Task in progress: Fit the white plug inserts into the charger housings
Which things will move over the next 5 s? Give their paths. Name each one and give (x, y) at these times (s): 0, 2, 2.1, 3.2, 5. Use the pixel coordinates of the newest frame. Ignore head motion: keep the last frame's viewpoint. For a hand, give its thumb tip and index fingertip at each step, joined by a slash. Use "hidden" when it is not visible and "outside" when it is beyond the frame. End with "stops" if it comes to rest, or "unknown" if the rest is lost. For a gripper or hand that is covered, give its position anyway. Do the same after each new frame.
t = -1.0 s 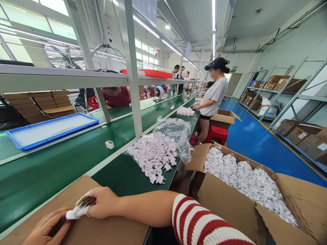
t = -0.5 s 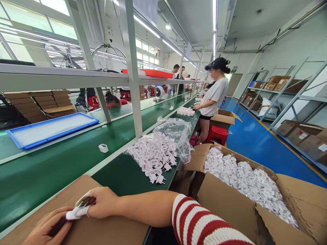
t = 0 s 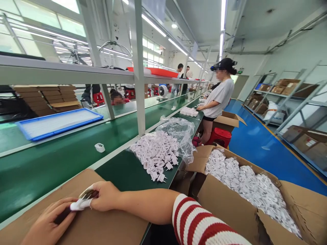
white charger housing: (75, 206) hidden (83, 200) outside (71, 225)
white two-pin plug insert: (84, 203) (107, 177) (101, 182) hidden (65, 213)
right hand: (84, 210)/(78, 199) (99, 186)/(95, 183) (98, 188)/(94, 185) (91, 216)/(73, 224) (74, 233)/(78, 220)

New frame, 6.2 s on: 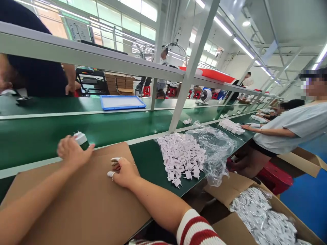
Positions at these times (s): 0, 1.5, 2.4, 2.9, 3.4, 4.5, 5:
right hand: (107, 177)/(110, 161) (116, 176)/(118, 155) (114, 176)/(119, 153) (110, 181)/(116, 154) (111, 177)/(119, 154) (113, 186)/(118, 167) (114, 185)/(118, 166)

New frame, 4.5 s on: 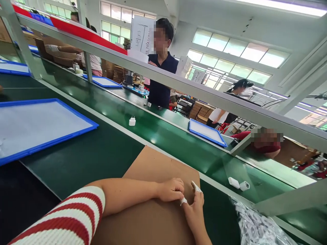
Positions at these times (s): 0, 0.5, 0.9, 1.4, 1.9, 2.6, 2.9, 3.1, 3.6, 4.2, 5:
pile of white plug inserts: (258, 228) (258, 228) (258, 228) (258, 228) (258, 228) (258, 228) (258, 228) (258, 228) outside outside outside
left hand: (186, 200)/(179, 200) (186, 200)/(182, 201) (188, 199)/(179, 202) (188, 200)/(178, 201) (191, 194)/(180, 199) (193, 184)/(189, 185) (193, 185)/(190, 186) (194, 186)/(191, 186) (195, 189)/(190, 189) stops
right hand: (184, 196)/(192, 183) (185, 197)/(193, 182) (184, 198)/(190, 183) (184, 199)/(189, 183) (183, 196)/(188, 180) (204, 183)/(213, 179) (236, 205)/(244, 200) outside outside (250, 238)/(261, 239) outside

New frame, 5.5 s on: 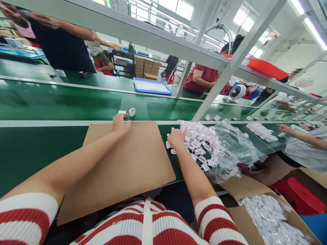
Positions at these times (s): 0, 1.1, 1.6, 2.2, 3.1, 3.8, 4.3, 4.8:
white charger housing: (122, 113) (129, 144) (126, 148) (124, 149) (127, 150) (103, 110) (93, 107) (93, 107)
white two-pin plug insert: hidden (143, 139) (141, 143) (134, 148) (134, 147) (105, 108) (91, 103) (91, 103)
white charger housing: (132, 112) (132, 112) (132, 112) (132, 112) (132, 112) (132, 112) (123, 114) (111, 116)
white two-pin plug insert: hidden hidden hidden hidden hidden hidden (153, 134) (143, 141)
left hand: (132, 121)/(130, 116) (139, 151)/(134, 141) (139, 155)/(135, 147) (138, 153)/(133, 152) (138, 153)/(133, 152) (111, 115)/(108, 113) unknown
right hand: (171, 135)/(170, 132) (141, 141)/(144, 135) (139, 142)/(140, 139) (139, 149)/(131, 145) (141, 149)/(136, 149) (167, 141)/(167, 138) (153, 138)/(152, 130) (145, 141)/(143, 139)

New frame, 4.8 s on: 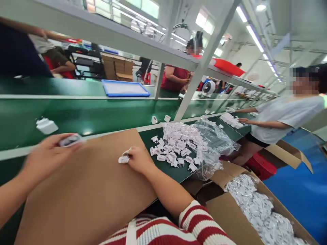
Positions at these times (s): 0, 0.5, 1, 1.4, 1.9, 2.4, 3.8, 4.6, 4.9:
white charger housing: (71, 141) (92, 175) (88, 177) (89, 178) (78, 185) (76, 187) (65, 162) (21, 147) (21, 147)
white two-pin plug insert: (124, 159) (78, 180) (53, 194) (57, 190) (60, 194) (68, 188) (66, 158) (13, 142) (13, 142)
white charger housing: (154, 120) (154, 120) (154, 120) (154, 120) (154, 120) (154, 120) (154, 120) (78, 137) (98, 149)
white two-pin plug insert: hidden hidden hidden hidden hidden hidden hidden (133, 163) (136, 155)
white two-pin plug insert: hidden hidden hidden hidden hidden hidden hidden (123, 163) (123, 151)
left hand: (90, 148)/(84, 143) (119, 170)/(117, 165) (120, 170)/(117, 169) (121, 170)/(121, 165) (119, 171)/(117, 171) (120, 171)/(115, 173) (98, 153)/(97, 148) (93, 134)/(88, 133) (106, 148)/(105, 144)
right hand: (126, 158)/(123, 156) (121, 159)/(122, 155) (118, 165)/(113, 160) (120, 162)/(121, 157) (123, 164)/(115, 163) (124, 163)/(121, 166) (148, 154)/(150, 146) (132, 165)/(123, 165) (133, 163)/(127, 152)

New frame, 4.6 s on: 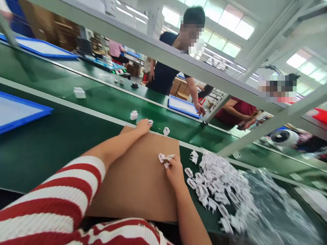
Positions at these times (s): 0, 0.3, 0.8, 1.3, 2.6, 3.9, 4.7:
white charger housing: (150, 123) (162, 138) (156, 153) (150, 156) (146, 158) (137, 120) (137, 120)
white two-pin plug insert: (167, 163) (174, 159) (168, 157) (158, 156) (152, 159) (138, 117) (138, 117)
white charger housing: (167, 131) (167, 131) (167, 131) (167, 131) (167, 131) (125, 117) (158, 153)
white two-pin plug insert: (161, 158) (165, 149) (165, 149) (165, 149) (165, 149) hidden (169, 156)
left hand: (154, 126)/(151, 123) (159, 139)/(159, 136) (159, 162)/(159, 157) (158, 165)/(156, 162) (158, 166)/(156, 163) (133, 121)/(130, 119) (161, 161)/(159, 158)
right hand: (168, 165)/(163, 160) (169, 163)/(169, 152) (168, 158)/(172, 152) (165, 160)/(167, 151) (160, 161)/(158, 158) unknown

